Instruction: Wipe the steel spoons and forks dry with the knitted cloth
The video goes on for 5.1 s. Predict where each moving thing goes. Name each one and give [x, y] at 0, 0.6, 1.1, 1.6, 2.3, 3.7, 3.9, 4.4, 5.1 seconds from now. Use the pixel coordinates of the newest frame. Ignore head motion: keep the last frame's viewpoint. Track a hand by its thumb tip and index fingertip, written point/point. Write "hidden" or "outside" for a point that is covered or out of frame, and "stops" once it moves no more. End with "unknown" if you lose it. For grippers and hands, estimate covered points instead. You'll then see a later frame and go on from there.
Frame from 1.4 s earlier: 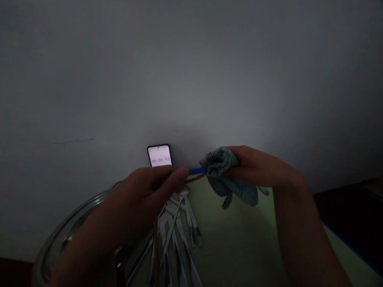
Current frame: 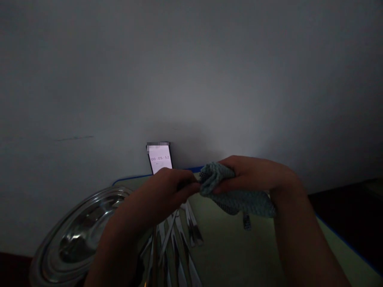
green knitted cloth: [230, 191] [235, 171] [236, 172] [239, 172] [239, 173] [236, 172] stops
left hand: [199, 186]/[196, 196] [188, 178]/[184, 186] [191, 180]/[185, 188] [190, 180]/[185, 190] [190, 180]/[185, 191] [190, 179]/[185, 188] [189, 179]/[185, 190] [189, 180]/[182, 193] [190, 178]/[185, 189]
right hand: [215, 195]/[208, 190] [229, 145]/[220, 156] [229, 141]/[216, 159] [234, 132]/[211, 149] [234, 130]/[209, 153] [229, 135]/[209, 159] stops

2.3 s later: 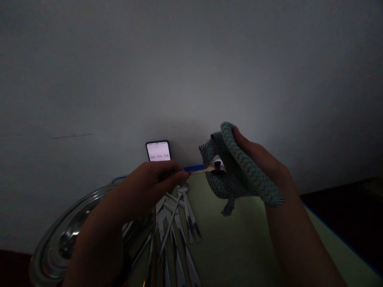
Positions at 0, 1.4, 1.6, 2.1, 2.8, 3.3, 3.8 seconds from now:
green knitted cloth: [236, 168] [233, 168] [232, 168] [232, 167] [230, 168] [229, 169] [219, 177]
right hand: [231, 125]/[207, 149] [226, 130]/[207, 156] [225, 130]/[207, 156] [226, 130]/[208, 153] [225, 130]/[207, 155] [221, 136]/[207, 159] [213, 177]/[201, 173]

